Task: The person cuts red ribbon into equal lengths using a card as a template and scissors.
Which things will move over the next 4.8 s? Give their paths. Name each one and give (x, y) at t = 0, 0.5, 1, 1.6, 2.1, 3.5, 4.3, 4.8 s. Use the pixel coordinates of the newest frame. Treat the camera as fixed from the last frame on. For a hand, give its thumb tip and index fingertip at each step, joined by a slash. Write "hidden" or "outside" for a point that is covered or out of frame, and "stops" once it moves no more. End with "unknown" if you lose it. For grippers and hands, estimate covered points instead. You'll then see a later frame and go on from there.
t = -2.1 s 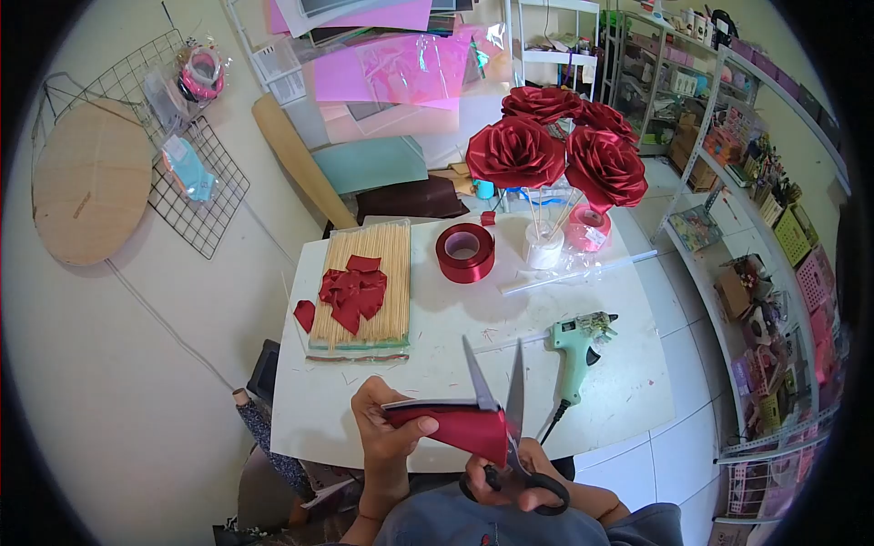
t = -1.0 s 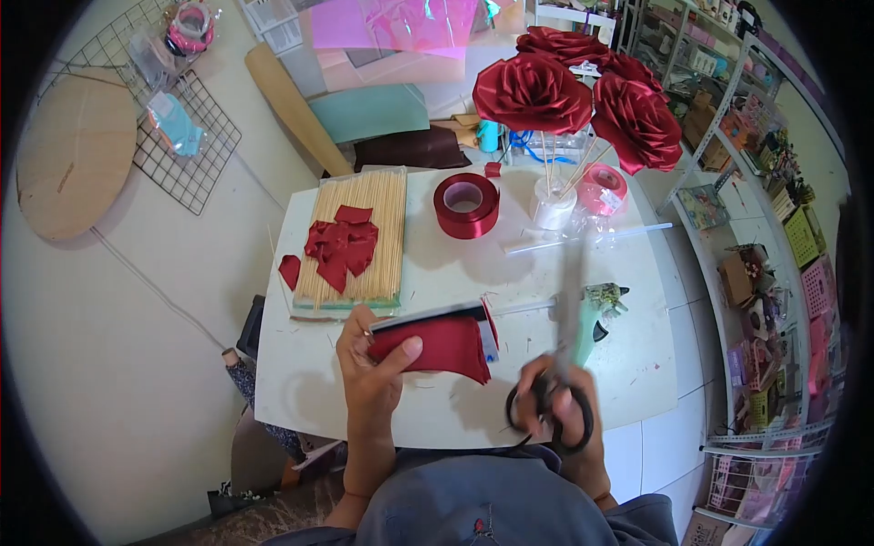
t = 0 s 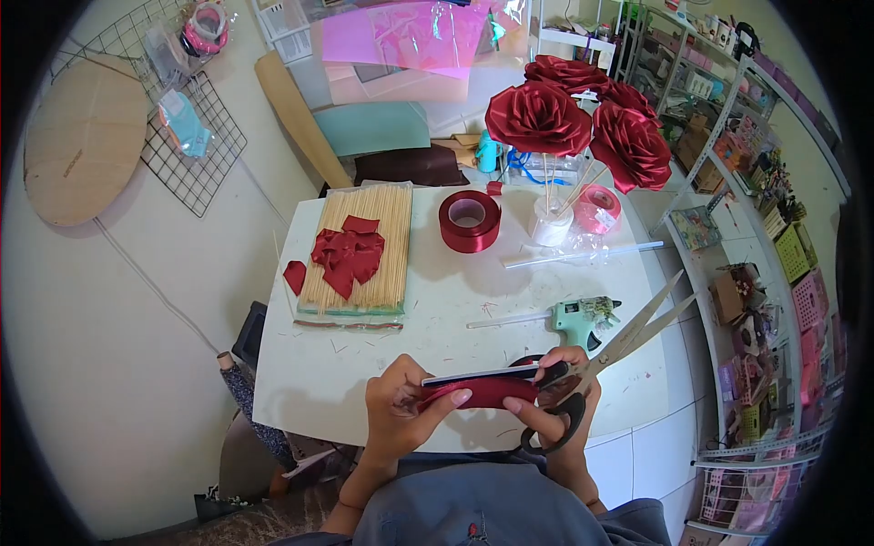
black-handled scissors: (595, 366) (606, 372) (569, 361) (541, 344) (547, 352) (527, 356) (466, 417) (468, 426)
plastic card template: (481, 375) (493, 361) (452, 349) (426, 373) (482, 374) (467, 344) (383, 320) (366, 327)
bundle of red ribbon lengths: (478, 394) (486, 389) (447, 376) (416, 391) (458, 394) (450, 324) (364, 306) (365, 325)
left hand: (463, 388)/(424, 394) (401, 394)/(432, 369) (416, 381)/(407, 360) (387, 377)/(388, 362) (440, 387)/(448, 361) (412, 338)/(450, 335) (333, 323)/(361, 316) (312, 343)/(332, 315)
right hand: (504, 404)/(545, 359) (521, 387)/(563, 360) (481, 379)/(522, 352) (489, 371)/(511, 345) (471, 421)/(499, 379) (442, 388)/(492, 346) (473, 471)/(434, 440) (514, 467)/(422, 450)

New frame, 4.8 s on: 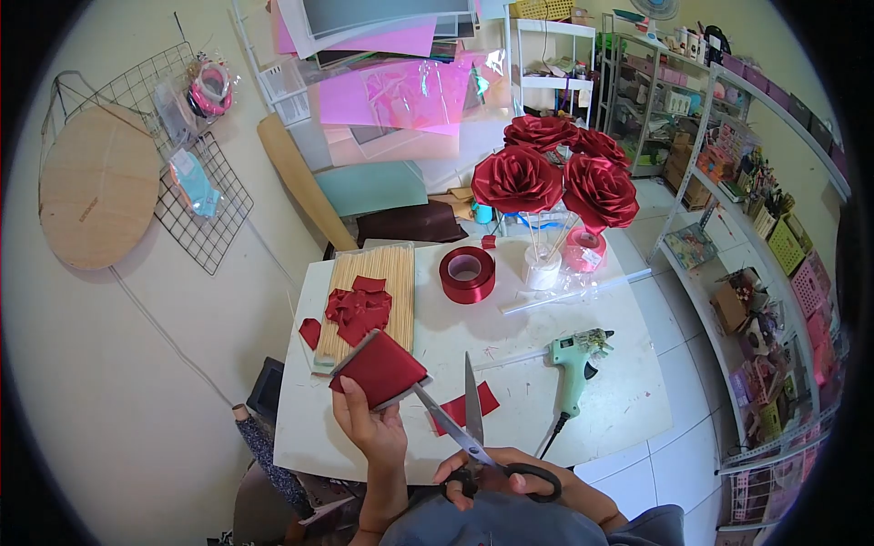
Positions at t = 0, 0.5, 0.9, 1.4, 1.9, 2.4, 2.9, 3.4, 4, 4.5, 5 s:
black-handled scissors: (474, 448) (481, 438) (475, 436) (486, 434) (502, 432) (496, 435) (509, 431) (516, 432) (521, 434) (527, 427) (528, 430)
plastic card template: (381, 371) (408, 392) (409, 401) (419, 395) (434, 394) (429, 397) (444, 399) (455, 400) (457, 406) (464, 403) (465, 407)
bundle of red ribbon lengths: (380, 370) (410, 392) (412, 401) (421, 395) (439, 394) (431, 397) (448, 399) (459, 401) (461, 408) (468, 406) (469, 410)
left hand: (335, 386)/(351, 362) (371, 391)/(383, 371) (381, 408)/(377, 377) (383, 396)/(388, 366) (406, 394)/(406, 367) (395, 397)/(399, 372) (421, 399)/(414, 378) (413, 397)/(424, 385) (416, 401)/(421, 391) (428, 398)/(432, 392) (428, 403)/(433, 397)
right hand: (516, 477)/(435, 474) (535, 465)/(439, 466) (526, 474)/(454, 481) (518, 480)/(467, 479) (535, 468)/(476, 470) (555, 458)/(473, 479) (553, 469)/(485, 469) (556, 468)/(485, 466) (568, 462)/(486, 463) (577, 454)/(487, 463) (580, 453)/(492, 463)

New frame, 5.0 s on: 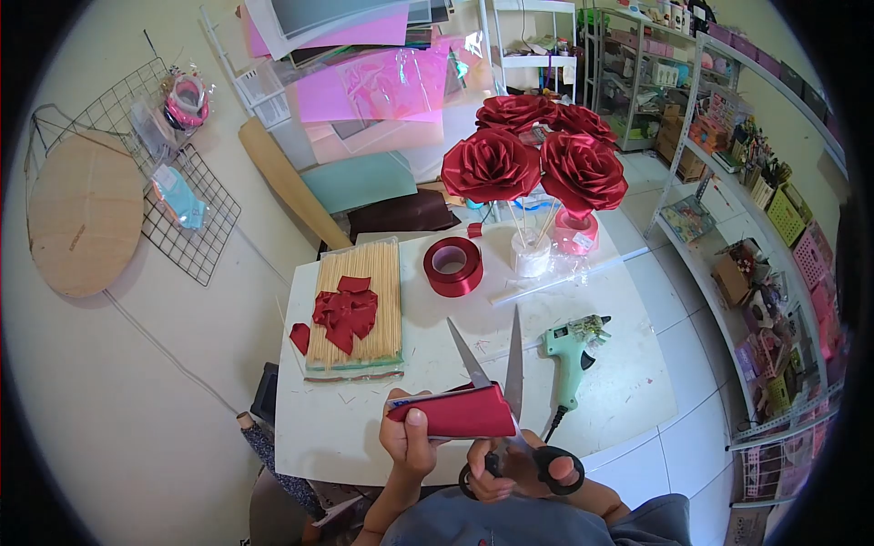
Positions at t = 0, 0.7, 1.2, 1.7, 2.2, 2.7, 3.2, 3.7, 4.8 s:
black-handled scissors: (513, 437) (514, 422) (516, 420) (517, 420) (515, 419) (516, 418) (567, 375) (547, 373) (693, 353)
plastic card template: (451, 411) (450, 405) (451, 405) (451, 403) (452, 401) (450, 404) (430, 379) (464, 385) (625, 388)
bundle of red ribbon lengths: (455, 414) (455, 408) (455, 406) (455, 404) (455, 402) (454, 406) (404, 384) (437, 393) (431, 372)
left hand: (411, 409)/(417, 402) (412, 399)/(425, 402) (413, 398)/(423, 399) (414, 398)/(424, 398) (414, 393)/(423, 392) (417, 397)/(427, 400) (374, 375)/(392, 357) (409, 392)/(423, 381) (405, 379)/(415, 370)
right hand: (568, 462)/(479, 470) (558, 451)/(486, 460) (558, 448)/(489, 463) (558, 442)/(490, 455) (566, 437)/(487, 455) (585, 431)/(484, 466) (513, 423)/(524, 387) (484, 410)/(508, 377) (658, 385)/(672, 358)

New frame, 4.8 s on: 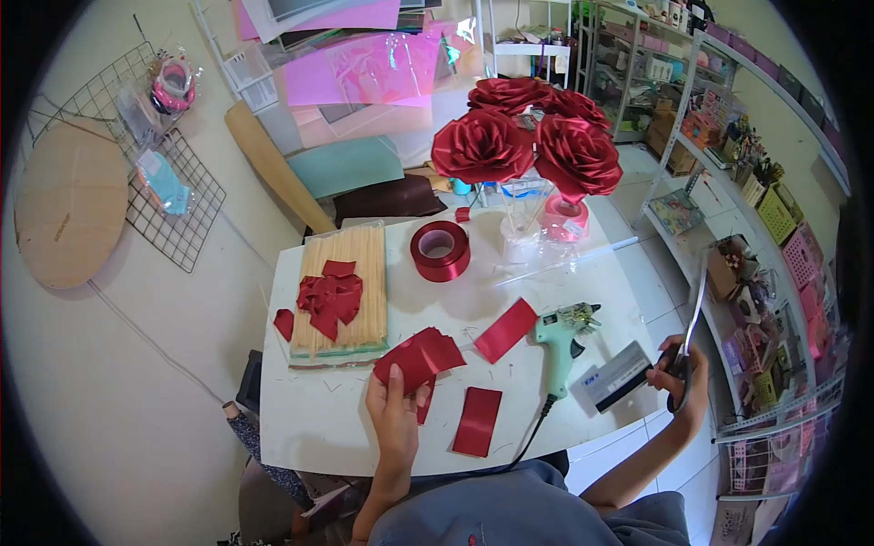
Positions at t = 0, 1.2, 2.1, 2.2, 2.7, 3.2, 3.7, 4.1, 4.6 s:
black-handled scissors: (686, 344) (634, 349) (626, 350) stops
bundle of red ribbon lengths: (418, 359) (419, 358) (380, 383) (361, 380) (423, 384) (416, 374) (418, 382) (422, 381) (476, 415)
red ribbon piece: (505, 330) (505, 330) (505, 330) (505, 330) (505, 330) (472, 318) hidden hidden hidden
red ribbon piece: (425, 399) (425, 399) (425, 399) (425, 399) (414, 373) hidden hidden hidden hidden
small stack of red ribbon pieces: hidden hidden (474, 372) (485, 395) (474, 415) (475, 418) (474, 417) (474, 416) hidden
left hand: (391, 366)/(402, 356) (382, 374)/(395, 367) (363, 380)/(372, 374) (340, 380)/(343, 373) (406, 390)/(400, 376) (414, 393)/(388, 368) (407, 391)/(389, 374) (419, 371)/(406, 358) (481, 398)/(466, 391)
right hand: (649, 375)/(663, 348) (633, 379)/(645, 348) (503, 410)/(500, 392) (506, 427)/(495, 413) (480, 439)/(503, 423) (495, 310)/(466, 295) (503, 434)/(480, 424) (509, 435)/(490, 419) (545, 414)/(534, 395)

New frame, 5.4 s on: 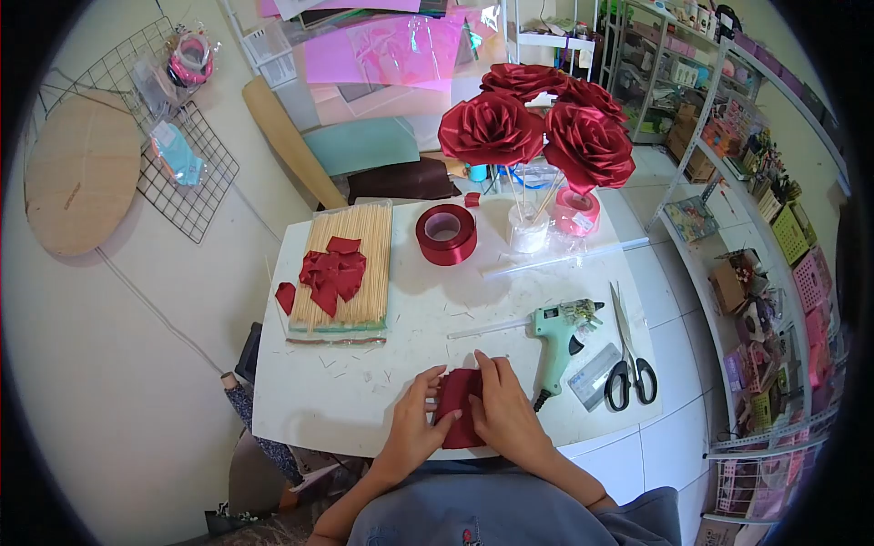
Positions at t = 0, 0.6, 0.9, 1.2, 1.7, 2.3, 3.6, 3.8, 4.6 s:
plastic card template: (595, 377) (595, 377) (595, 377) (595, 377) (595, 377) (595, 377) (591, 391) (595, 382) (617, 391)
red ribbon roll: (445, 235) (445, 235) (445, 235) (445, 235) (445, 235) (445, 235) (444, 228) (441, 234) (434, 271)
bundle of red ribbon lengths: (460, 407) (453, 422) (448, 414) (445, 421) (346, 374) (353, 373) (337, 378) stops
left hand: (456, 414)/(443, 369) (477, 430)/(482, 369) (467, 395)/(475, 387) (463, 384)/(471, 375) (340, 362)/(352, 352) (347, 378)/(350, 359) (465, 253)/(462, 222) (457, 255)/(469, 234) (428, 316)/(422, 306)
right hand: (475, 398)/(483, 354) (480, 412)/(468, 395) (456, 459)/(456, 356) (442, 457)/(434, 366) (576, 392)/(621, 313) (631, 384)/(644, 360) (607, 393)/(626, 370) (610, 392)/(628, 373) (633, 392)/(644, 380)

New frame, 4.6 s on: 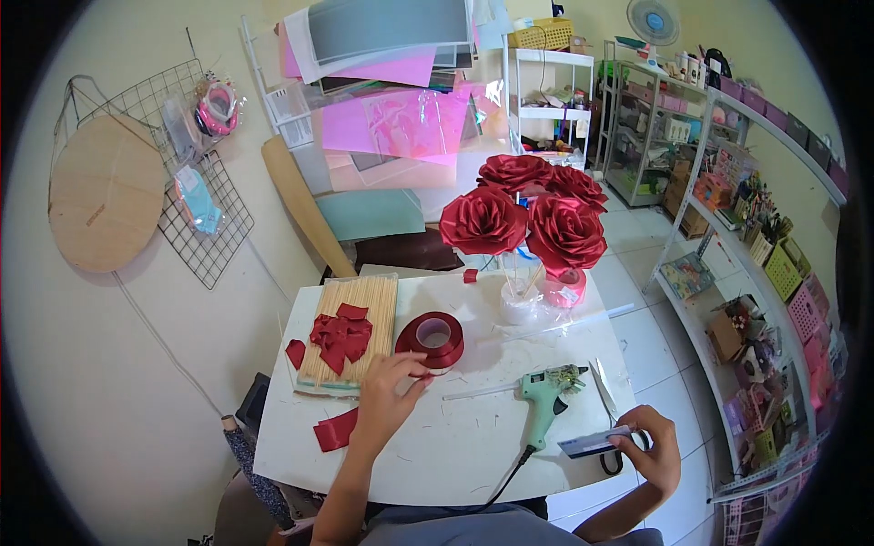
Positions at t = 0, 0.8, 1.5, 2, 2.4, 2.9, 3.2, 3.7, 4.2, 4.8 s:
plastic card template: (595, 442) (520, 451) (485, 446) (477, 438) (467, 434) (471, 429) (493, 417) (471, 440) (463, 434) (443, 388)
red ribbon roll: (433, 340) (411, 345) stops
left hand: (426, 378)/(421, 369) (389, 389)/(358, 370) (461, 420)/(464, 399) (473, 450)/(474, 418) (462, 444)/(463, 415) (464, 434)/(470, 402) (473, 444)/(484, 420) (440, 435)/(463, 392) (458, 438)/(465, 395) (428, 397)/(384, 340)
right hand: (612, 442)/(622, 432) (542, 444)/(557, 425) (500, 442)/(521, 400) (488, 435)/(509, 385) (488, 442)/(495, 417) (489, 435)/(494, 420) (509, 430)/(517, 421) (508, 454)/(498, 443) (490, 461)/(473, 447) (430, 439)/(458, 389)

